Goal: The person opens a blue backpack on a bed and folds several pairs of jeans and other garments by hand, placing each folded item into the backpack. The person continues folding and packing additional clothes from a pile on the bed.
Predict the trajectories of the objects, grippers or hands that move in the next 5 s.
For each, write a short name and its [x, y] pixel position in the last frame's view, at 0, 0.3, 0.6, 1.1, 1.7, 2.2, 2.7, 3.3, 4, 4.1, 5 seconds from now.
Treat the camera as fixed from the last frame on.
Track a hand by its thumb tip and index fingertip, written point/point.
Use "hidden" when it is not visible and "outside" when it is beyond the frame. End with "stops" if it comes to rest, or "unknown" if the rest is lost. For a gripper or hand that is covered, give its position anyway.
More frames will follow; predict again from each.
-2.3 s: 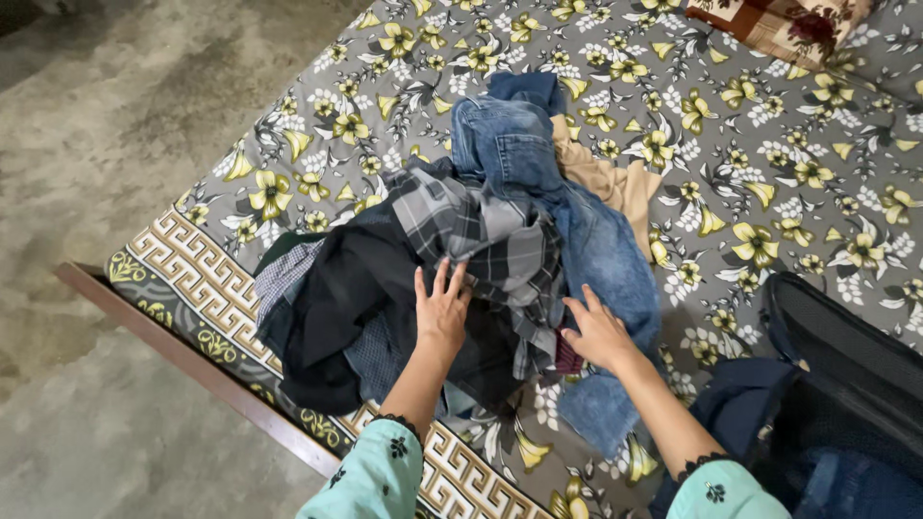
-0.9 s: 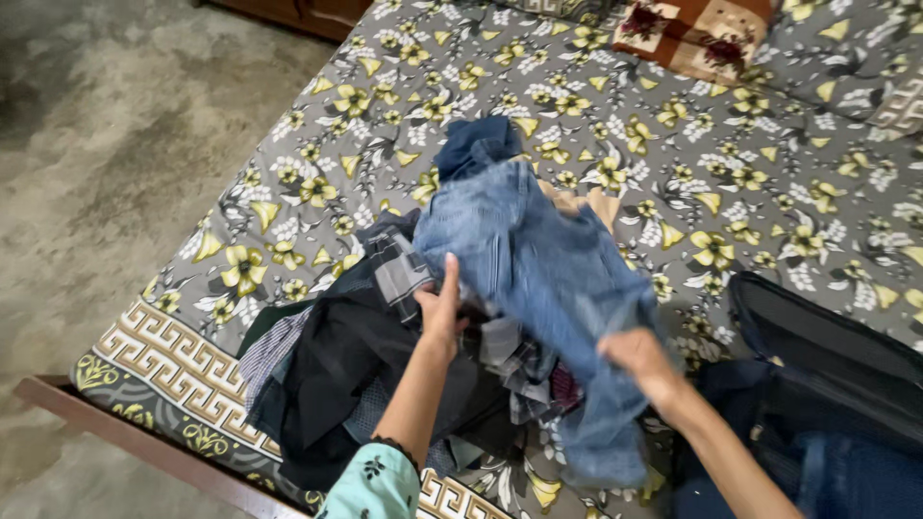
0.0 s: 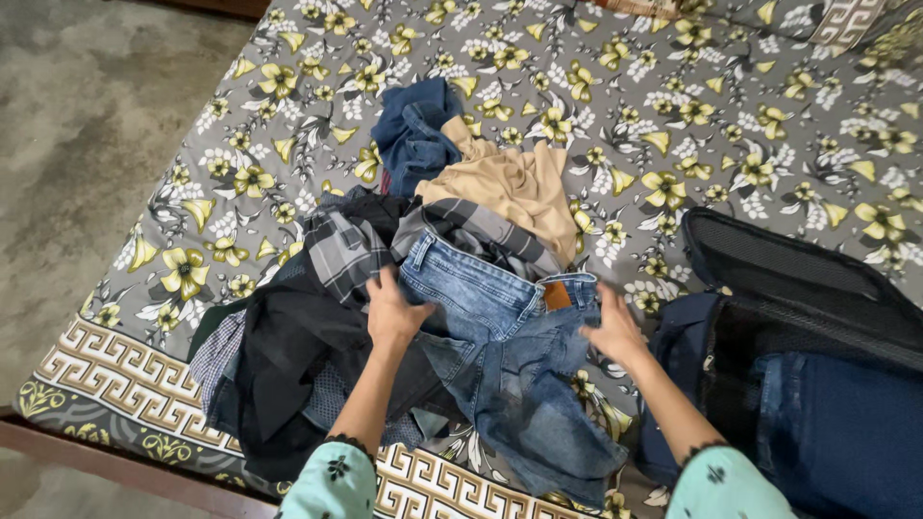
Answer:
blue jeans with brown patch: [512, 360] [510, 364] [516, 374] [536, 394] outside outside outside [728, 476] [725, 446] [729, 466] [710, 511]
left hand: [433, 309]/[392, 269] [448, 281]/[412, 247] [459, 272]/[432, 244] [396, 313]/[401, 289] [535, 363]/[504, 401] outside [839, 429]/outside outside/[752, 510] [758, 462]/[728, 370] [757, 451]/[725, 370] [766, 461]/[719, 347]
right hand: [583, 330]/[603, 286] [570, 323]/[603, 283] [578, 335]/[595, 301] [623, 356]/[611, 327] outside outside outside [903, 358]/outside outside outside outside/[891, 468]

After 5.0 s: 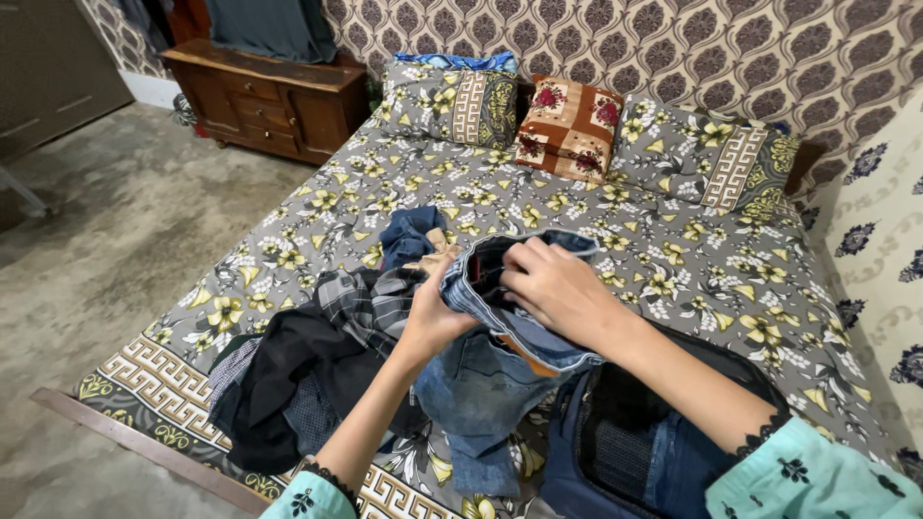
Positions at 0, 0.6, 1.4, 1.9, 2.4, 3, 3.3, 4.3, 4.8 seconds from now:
blue jeans with brown patch: [490, 368] [500, 355] [510, 346] [505, 340] [491, 339] [503, 350] [512, 355] [514, 366] [520, 370]
left hand: [493, 313]/[473, 261] [475, 293]/[475, 273] [504, 308]/[500, 283] [484, 293]/[483, 266] [431, 233]/[431, 250] [442, 301]/[458, 320] [453, 310]/[465, 310] [478, 323]/[476, 278] [491, 315]/[486, 299]
right hand: [507, 303]/[507, 284] [528, 287]/[535, 270] [560, 249]/[558, 229] [559, 336]/[555, 310] [544, 308]/[543, 300] [543, 304]/[550, 257] [558, 284]/[560, 256] [557, 321]/[544, 280] [555, 322]/[555, 282]

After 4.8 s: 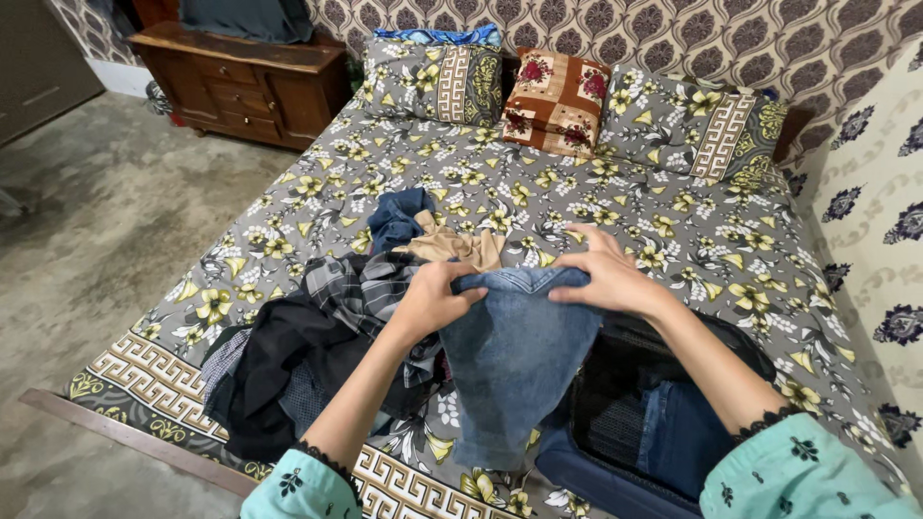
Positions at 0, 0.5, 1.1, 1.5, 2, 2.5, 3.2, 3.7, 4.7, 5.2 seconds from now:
blue jeans with brown patch: [513, 349] [516, 333] [521, 262] [490, 248] [424, 247] [468, 289] [463, 310] [488, 319] [513, 299] [535, 285]
left hand: [484, 295]/[478, 279] [474, 280]/[444, 223] [466, 282]/[459, 260] [416, 279]/[444, 267] [447, 308]/[469, 290] [432, 308]/[459, 296] [438, 300]/[472, 292] [463, 293]/[460, 289] [423, 310]/[453, 316] [452, 301]/[479, 298]
right hand: [547, 300]/[547, 260] [526, 287]/[528, 274] [549, 189]/[542, 205] [514, 171]/[513, 182] [455, 176]/[436, 190] [541, 273]/[542, 255] [499, 294]/[492, 269] [477, 322]/[483, 297] [583, 280]/[560, 286] [650, 264]/[584, 260]

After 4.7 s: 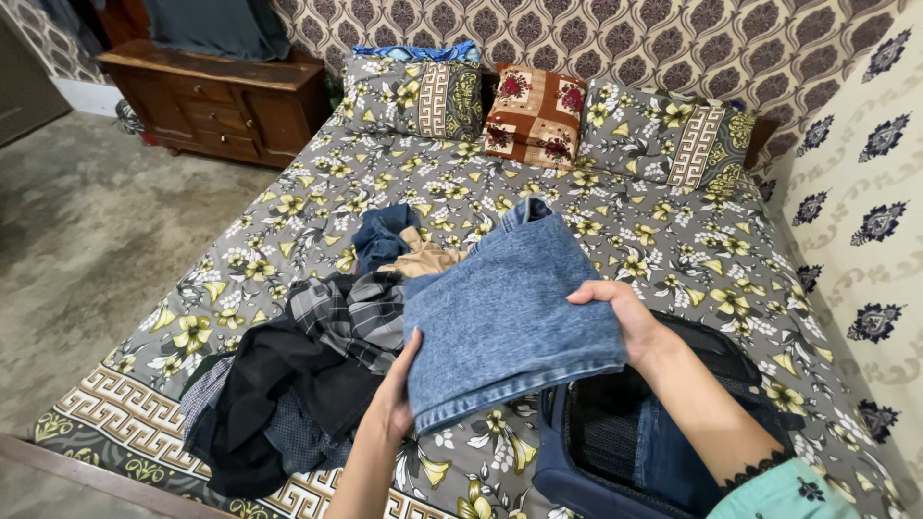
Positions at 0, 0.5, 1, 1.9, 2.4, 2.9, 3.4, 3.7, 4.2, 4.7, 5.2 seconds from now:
blue jeans with brown patch: [508, 317] [529, 303] [555, 295] [689, 365] [707, 399] [711, 433] [706, 446] [720, 441] [717, 437] stops
left hand: [415, 331]/[446, 335] [445, 321]/[472, 316] [503, 319]/[527, 312] [657, 392]/[604, 353] [694, 413]/[650, 387] [698, 443]/[653, 420] [691, 462]/[656, 437] [699, 463]/[654, 435] [712, 446]/[707, 389] [715, 439]/[706, 388] [707, 483]/[701, 408]
right hand: [578, 297]/[555, 303] [646, 278]/[578, 275] [571, 332]/[561, 322] [741, 422]/[732, 387] [749, 447]/[753, 411] [755, 440]/[753, 443] [739, 455]/[763, 447] [751, 444]/[783, 420] [721, 419]/[729, 392] [718, 418]/[727, 389] [716, 428]/[735, 406]

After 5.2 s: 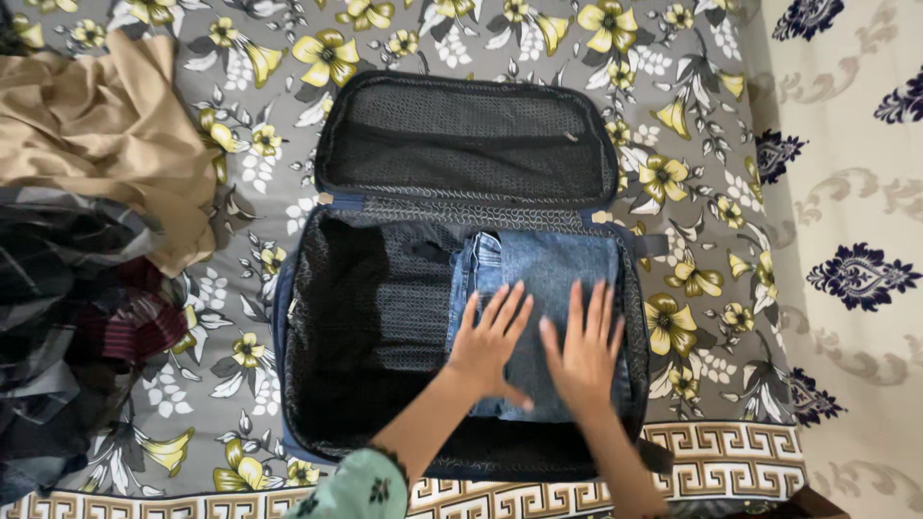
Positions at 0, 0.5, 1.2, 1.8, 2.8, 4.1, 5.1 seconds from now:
grey plaid shirt: [61, 281] [61, 281] [61, 281] [61, 281] [61, 281] [240, 351] [277, 368]
black jeans with red label: [36, 430] [36, 430] [36, 430] [36, 430] [36, 430] [36, 430] outside
left hand: [522, 410]/[526, 298] [510, 421]/[523, 312] [426, 376]/[428, 334] [271, 392]/[267, 356] outside outside outside
right hand: [544, 326]/[576, 285] [533, 340]/[563, 301] [514, 345]/[527, 325] [358, 355]/[362, 332] [39, 378]/[25, 339] [184, 398]/[186, 370] outside

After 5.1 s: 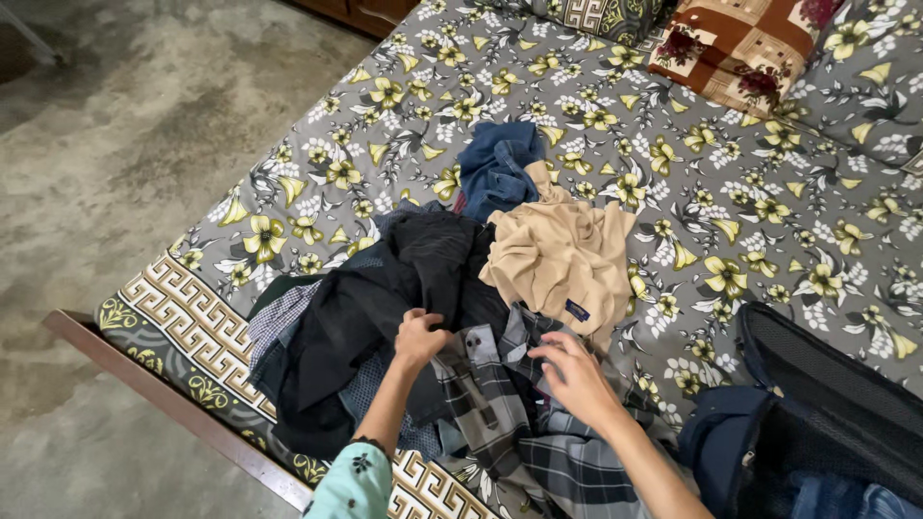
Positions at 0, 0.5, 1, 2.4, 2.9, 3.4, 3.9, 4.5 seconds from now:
black jeans with red label: [382, 296] [375, 297] [426, 337] [454, 418] [506, 428] [508, 440] [527, 442] [610, 454]
left hand: [448, 334]/[439, 314] [426, 302]/[422, 293] [474, 394]/[487, 393] [530, 317]/[503, 311] [587, 442]/[575, 422] [529, 392]/[526, 381] [326, 281]/[360, 270] [463, 233]/[493, 244]
right hand: [546, 366]/[533, 352] [534, 369]/[523, 353] [500, 320]/[525, 314] [563, 399]/[583, 352] [614, 391]/[635, 303] [636, 432]/[634, 391] [754, 440]/[740, 389] [828, 310]/[775, 294]

